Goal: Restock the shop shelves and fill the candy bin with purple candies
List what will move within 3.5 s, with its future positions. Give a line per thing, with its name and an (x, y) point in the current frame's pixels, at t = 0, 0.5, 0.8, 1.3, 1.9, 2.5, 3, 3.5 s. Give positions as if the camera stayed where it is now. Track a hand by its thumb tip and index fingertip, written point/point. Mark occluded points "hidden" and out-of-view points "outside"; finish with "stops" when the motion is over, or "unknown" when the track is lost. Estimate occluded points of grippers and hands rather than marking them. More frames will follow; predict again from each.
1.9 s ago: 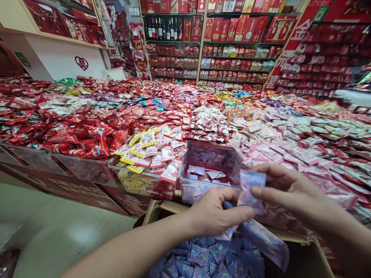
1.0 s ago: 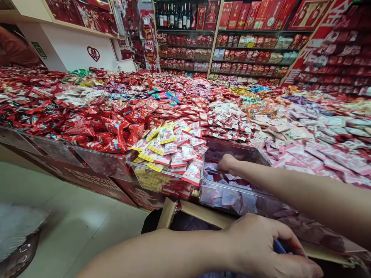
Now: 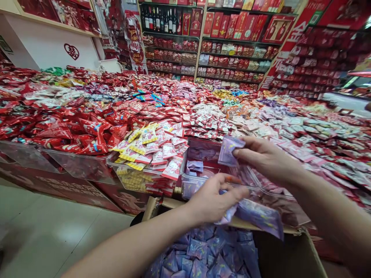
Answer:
bunch of purple candy packets: (252, 212) (250, 204) (258, 212) (257, 222) (259, 221) (257, 244) (256, 249) (227, 198)
purple candy packet: (231, 151) (248, 169) (259, 177) (253, 198) (252, 150) hidden hidden hidden
left hand: (251, 187)/(241, 183) (246, 181)/(249, 185) (253, 189)/(250, 196) (257, 197)/(256, 207) (253, 195)/(250, 203) (280, 258)/(285, 258) (269, 239)/(271, 240) (240, 172)/(237, 174)
right hand: (229, 150)/(230, 155) (253, 171)/(249, 171) (264, 177)/(253, 170) (261, 207)/(255, 203) (253, 156)/(247, 153) unknown

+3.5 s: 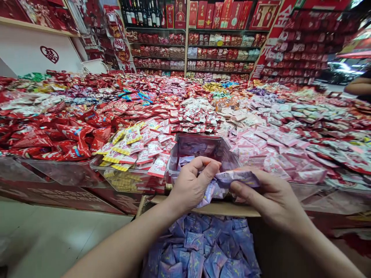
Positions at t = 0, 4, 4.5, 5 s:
bunch of purple candy packets: (209, 192) (225, 214) (235, 235) (236, 235)
left hand: (220, 166)/(220, 168) (243, 219)/(246, 217) (252, 253)/(254, 242) (248, 247)/(251, 242)

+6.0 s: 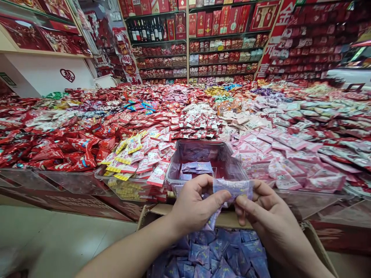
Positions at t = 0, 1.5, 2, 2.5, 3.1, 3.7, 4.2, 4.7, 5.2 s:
bunch of purple candy packets: (211, 219) (220, 238) hidden hidden hidden hidden hidden hidden hidden
purple candy packet: (233, 189) (255, 170) hidden hidden (218, 170) stops
purple candy packet: hidden hidden hidden hidden (216, 218) (217, 200) (217, 198) (234, 204) hidden
left hand: (231, 192)/(224, 194) (247, 216)/(239, 210) (246, 237)/(251, 234) (255, 254)/(259, 245) (236, 217)/(242, 211) (219, 182)/(217, 186) (219, 182)/(219, 184) (233, 216)/(229, 185) (243, 268)/(237, 238)
right hand: (239, 196)/(240, 188) (255, 180)/(272, 167) unknown

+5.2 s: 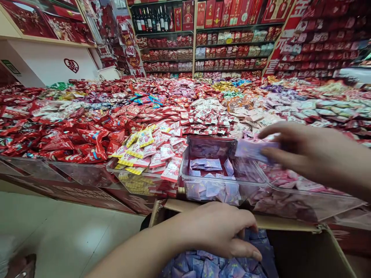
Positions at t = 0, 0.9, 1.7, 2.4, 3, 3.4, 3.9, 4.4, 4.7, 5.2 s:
purple candy packet: hidden hidden hidden hidden hidden (216, 142) (252, 188) (253, 210) (248, 217) (198, 158)
left hand: (267, 267)/(255, 236) (263, 268)/(251, 237) (263, 262)/(254, 235) (263, 261)/(256, 234) (262, 258)/(255, 231) (253, 204)/(243, 205) (255, 190)/(235, 181) (255, 212)/(247, 216) (228, 225)/(226, 221) (186, 223)/(192, 223)

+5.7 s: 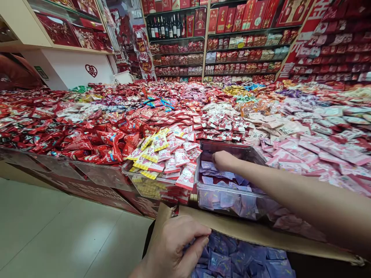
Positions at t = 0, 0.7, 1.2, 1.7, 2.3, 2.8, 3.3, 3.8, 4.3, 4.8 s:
handful of purple candy packets: hidden hidden hidden hidden hidden hidden hidden (217, 175) (230, 168) (228, 147)
left hand: (203, 240)/(212, 239) (203, 238)/(213, 237) (203, 238)/(212, 235) (203, 237)/(213, 234) (204, 237)/(212, 236) (203, 235)/(212, 235) (203, 237)/(211, 234) (204, 237)/(212, 234) (207, 223)/(203, 185) (232, 132)/(216, 133)
right hand: (212, 165)/(215, 164) (220, 177)/(219, 173) (209, 184)/(208, 184) (201, 186)/(205, 188) (202, 185)/(203, 188) (214, 208)/(199, 181) (214, 209)/(198, 186) (222, 196)/(212, 182) (235, 176)/(228, 163) (239, 158)/(231, 149)

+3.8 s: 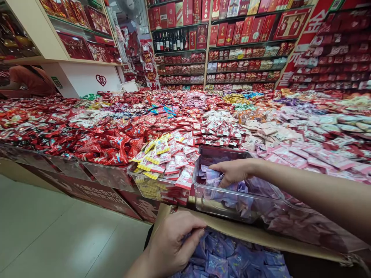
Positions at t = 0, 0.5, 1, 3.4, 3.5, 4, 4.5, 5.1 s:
handful of purple candy packets: (213, 177) (224, 170) (223, 152) (182, 243) (182, 244) (185, 240) (190, 246) (231, 247)
left hand: (199, 232)/(207, 230) (200, 215)/(197, 182) (225, 138)/(212, 139) (193, 259)/(187, 232) (193, 257)/(187, 232) (197, 255)/(189, 230) (195, 257)/(195, 222) (230, 209)/(225, 203)
right hand: (217, 196)/(209, 184) (229, 177)/(223, 166) (233, 161)/(225, 153) (217, 193)/(216, 189) (216, 192)/(216, 189) (210, 180)/(211, 176) (204, 165)/(205, 167) (243, 208)/(241, 197)

